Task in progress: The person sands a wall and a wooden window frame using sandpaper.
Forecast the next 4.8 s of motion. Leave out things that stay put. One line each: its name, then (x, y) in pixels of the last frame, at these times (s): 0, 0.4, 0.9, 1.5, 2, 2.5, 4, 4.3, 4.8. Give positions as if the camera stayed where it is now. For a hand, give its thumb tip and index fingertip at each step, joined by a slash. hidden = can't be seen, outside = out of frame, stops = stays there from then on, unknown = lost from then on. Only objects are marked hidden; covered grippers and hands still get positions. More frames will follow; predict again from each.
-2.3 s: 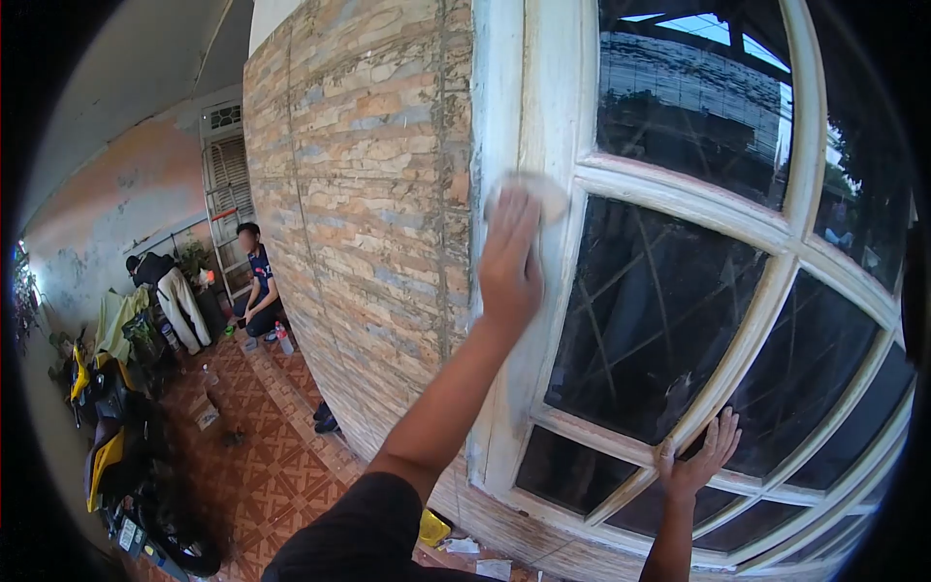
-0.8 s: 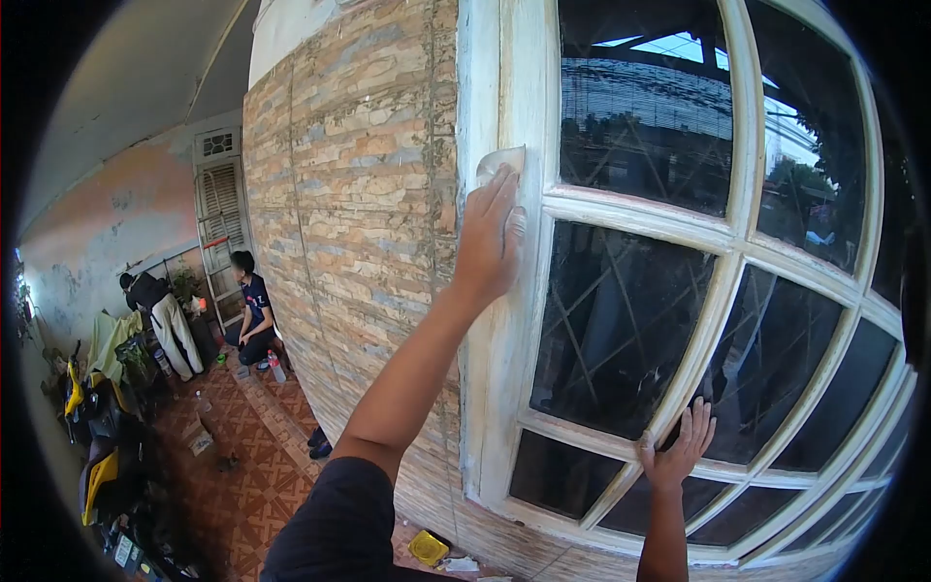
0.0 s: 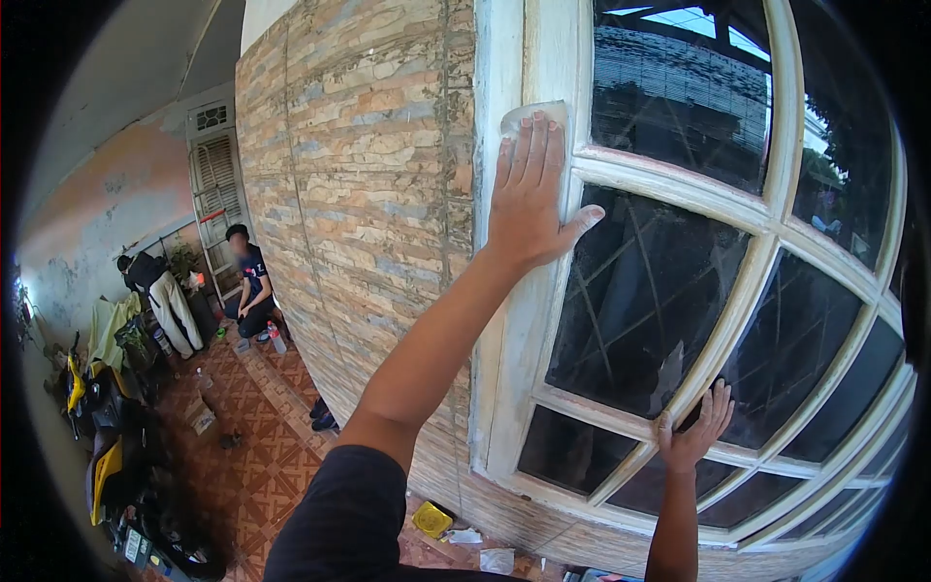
small dusty piece of sandpaper: (532, 125) (530, 19) outside outside outside outside (534, 70) (522, 212) (524, 311)
left hand: (594, 201)/(552, 122) (595, 82)/(550, 19) (597, 16)/outside outside outside outside (550, 96)/(554, 59) (529, 242)/(536, 205) (529, 334)/(536, 305)

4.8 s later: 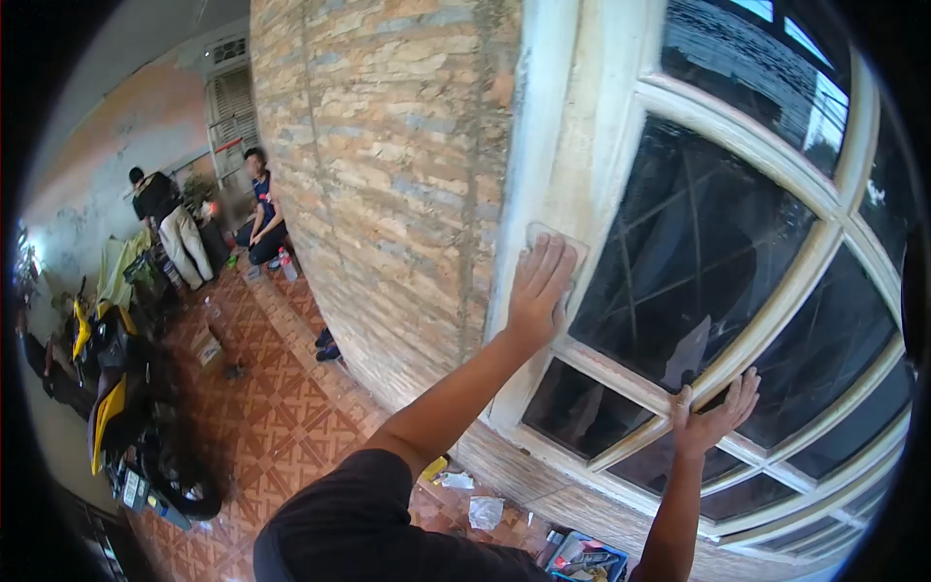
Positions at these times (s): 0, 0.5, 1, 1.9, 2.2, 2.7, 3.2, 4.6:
small dusty piece of sandpaper: (556, 252) (569, 187) (580, 133) (544, 311) (573, 127) (556, 210) (539, 321) (589, 208)
left hand: (558, 279)/(571, 246) (580, 227)/(586, 188) (593, 177)/(604, 131) (557, 326)/(562, 298) (593, 181)/(592, 132) (575, 248)/(580, 207) (549, 341)/(555, 317) (606, 258)/(605, 217)

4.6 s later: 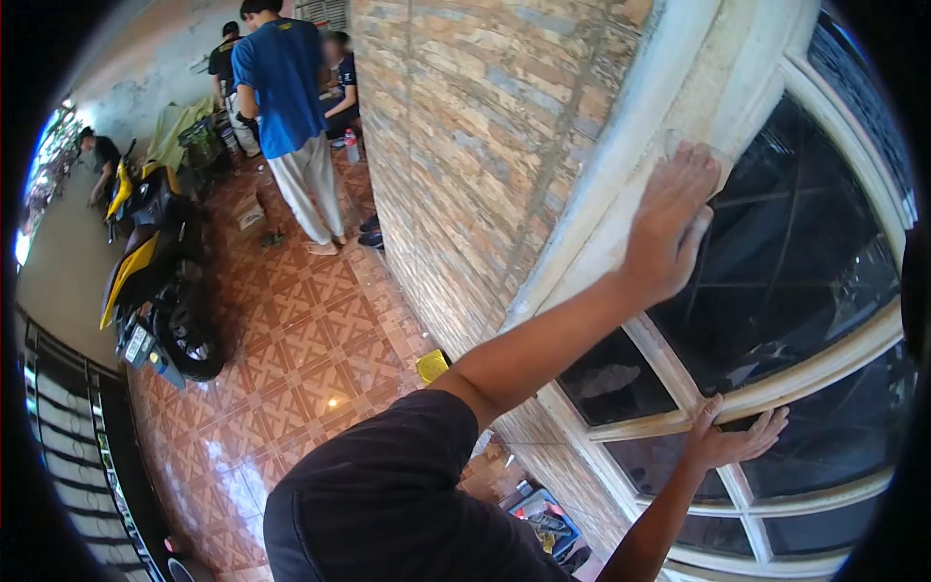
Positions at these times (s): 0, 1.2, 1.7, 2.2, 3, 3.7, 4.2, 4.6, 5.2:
small dusty piece of sandpaper: (697, 160) (526, 240) (558, 239) (652, 213) (491, 317) (618, 312) (672, 365) (686, 382) (647, 323)
left hand: (698, 219)/(711, 175) (501, 221)/(532, 219) (555, 246)/(556, 224) (648, 217)/(643, 199) (489, 294)/(495, 293) (624, 326)/(633, 312) (668, 392)/(685, 387) (671, 398)/(685, 392) (649, 347)/(658, 339)
right hand: (724, 391)/(774, 405) (721, 394)/(771, 406) (720, 395)/(772, 407) (721, 397)/(773, 408) (721, 394)/(774, 405) (708, 393)/(760, 394) (709, 403)/(757, 395) (708, 406)/(754, 394) (716, 413)/(750, 391)

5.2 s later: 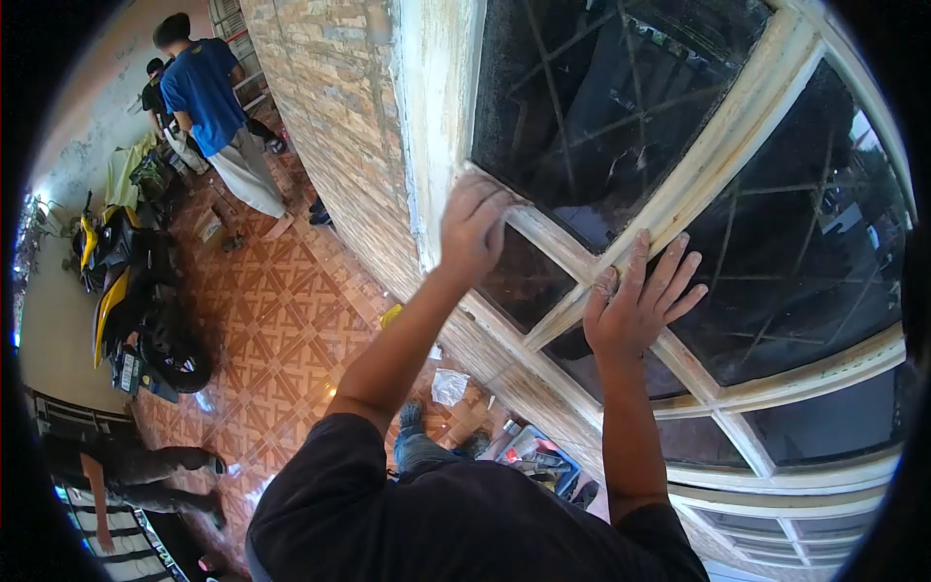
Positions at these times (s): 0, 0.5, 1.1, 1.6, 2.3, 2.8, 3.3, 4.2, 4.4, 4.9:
small dusty piece of sandpaper: (492, 186) (560, 244) (479, 185) (484, 197) (473, 180) (536, 234) (539, 247) (454, 344) (442, 342) (417, 275)
left hand: (506, 212)/(510, 199) (561, 272)/(573, 258) (502, 215)/(507, 207) (495, 221)/(503, 210) (482, 200)/(485, 189) (527, 249)/(532, 233) (527, 257)/(532, 242) (439, 335)/(453, 332) (433, 329)/(438, 314) (409, 264)/(421, 252)
right hand: (613, 271)/(643, 232) (613, 269)/(642, 229) (610, 274)/(645, 234) (611, 272)/(647, 233) (604, 272)/(653, 236) (603, 267)/(652, 235) (602, 266)/(652, 233) (440, 353)/(447, 312) (435, 351)/(444, 328) (401, 288)/(427, 266)

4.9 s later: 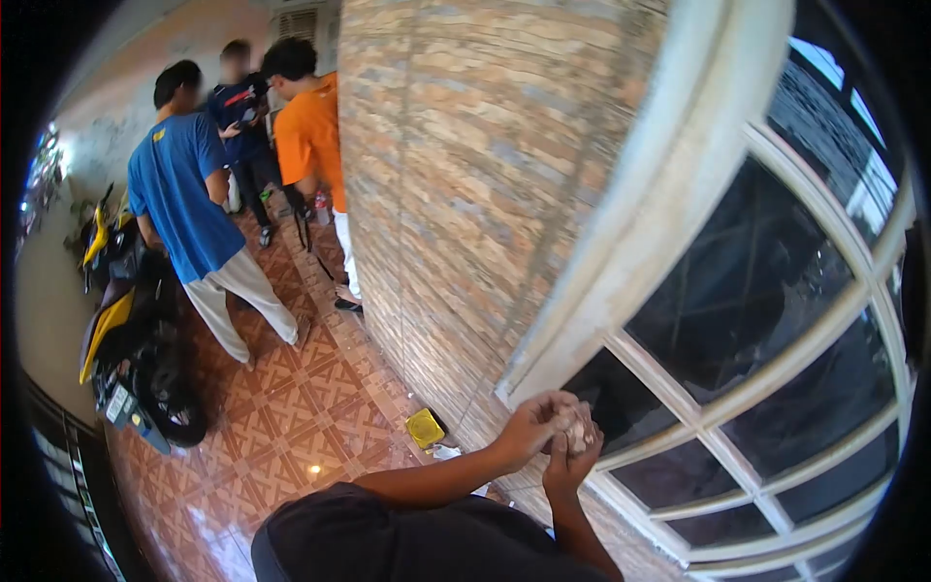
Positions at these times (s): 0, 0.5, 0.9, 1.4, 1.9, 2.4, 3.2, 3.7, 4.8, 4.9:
small dusty piece of sandpaper: (573, 423) (620, 366) (652, 192) hidden hidden hidden (663, 248) (664, 259) (644, 286) (668, 252)
left hand: (569, 414)/(575, 403) (509, 385)/(516, 379) (506, 382)/(513, 380) (487, 305)/(496, 300) (557, 178)/(534, 128) (559, 178)/(538, 131) (562, 189)/(542, 133) unknown
right hand: (560, 435)/(579, 415) (608, 364)/(619, 341) (631, 217)/(659, 182) (730, 183)/(746, 143) (701, 194)/(724, 158) (714, 199)/(732, 157) (656, 269)/(678, 236) (647, 282)/(673, 250) (631, 298)/(656, 272) (655, 270)/(681, 240)

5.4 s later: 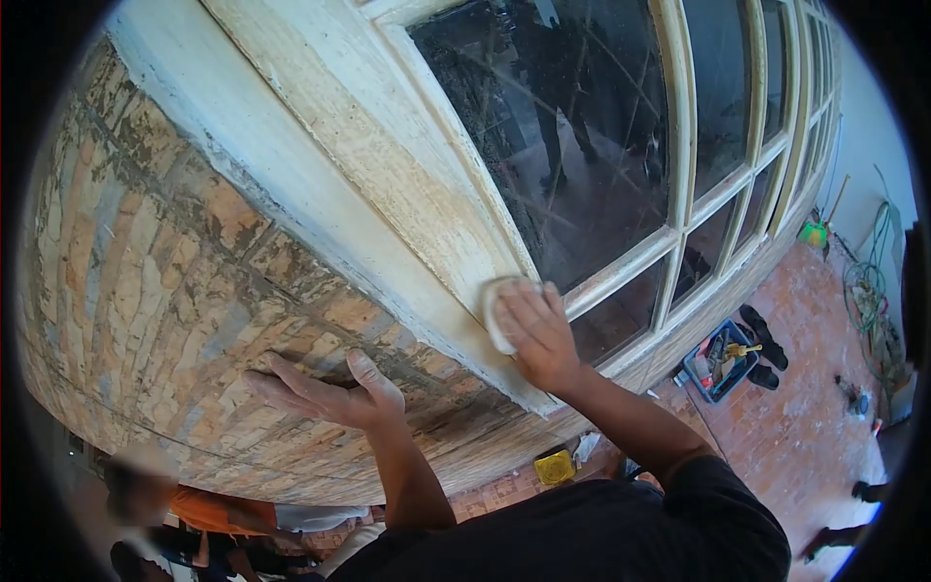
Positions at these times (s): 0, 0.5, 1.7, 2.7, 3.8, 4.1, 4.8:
small dusty piece of sandpaper: (505, 311) (467, 280) (437, 246) (467, 296) (347, 180) outside (219, 52)
right hand: (521, 328)/(507, 295) (464, 301)/(448, 259) (449, 264)/(427, 208) (477, 316)/(458, 275) (383, 227)/(336, 172) (247, 7)/outside (257, 76)/(214, 16)

